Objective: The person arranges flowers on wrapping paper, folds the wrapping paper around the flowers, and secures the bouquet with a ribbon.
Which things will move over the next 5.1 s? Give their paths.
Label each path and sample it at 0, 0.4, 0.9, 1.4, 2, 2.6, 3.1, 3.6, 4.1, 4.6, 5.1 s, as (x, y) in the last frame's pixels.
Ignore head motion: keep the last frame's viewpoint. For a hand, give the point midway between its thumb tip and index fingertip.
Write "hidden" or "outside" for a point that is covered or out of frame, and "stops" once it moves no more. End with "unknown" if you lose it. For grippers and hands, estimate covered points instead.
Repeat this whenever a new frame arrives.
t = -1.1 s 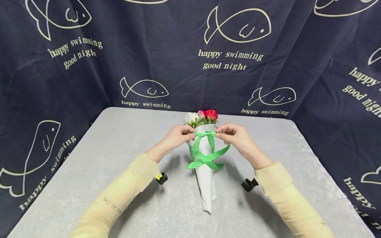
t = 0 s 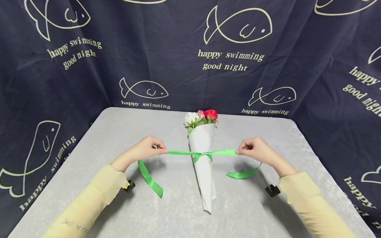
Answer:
left hand: (169, 153) (164, 156) (155, 158) (147, 157) (147, 155) (151, 154) (179, 156) (184, 162) (179, 161) (182, 159) (189, 151)
right hand: (243, 153) (246, 159) (250, 161) (256, 164) (259, 162) (251, 155) (231, 160) (226, 172) (232, 167) (238, 163) (237, 151)

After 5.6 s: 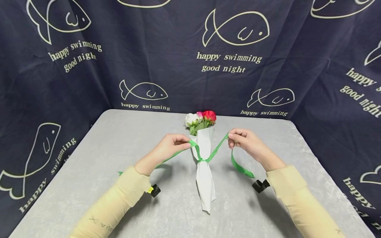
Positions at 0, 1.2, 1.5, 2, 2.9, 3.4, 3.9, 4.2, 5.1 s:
left hand: (195, 145) (200, 145) (200, 145) (201, 145) (201, 143) (203, 143) (199, 142) (190, 140) (194, 151)
right hand: (232, 138) (215, 111) (204, 107) (187, 115) (204, 132) (206, 142) (207, 140) stops

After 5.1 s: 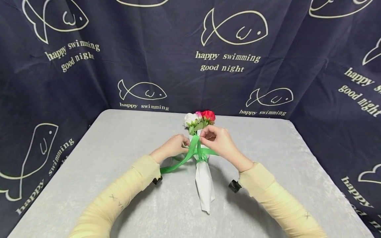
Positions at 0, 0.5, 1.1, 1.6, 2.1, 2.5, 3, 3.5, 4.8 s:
left hand: (193, 151) (186, 147) (175, 132) (189, 147) (210, 168) (217, 178) (214, 184) (204, 155) (202, 141)

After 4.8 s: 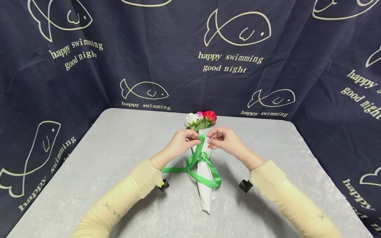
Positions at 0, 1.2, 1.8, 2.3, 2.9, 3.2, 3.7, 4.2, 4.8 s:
right hand: (211, 141) (247, 154) (258, 150) (217, 159) (206, 164) (211, 163) (211, 154) stops

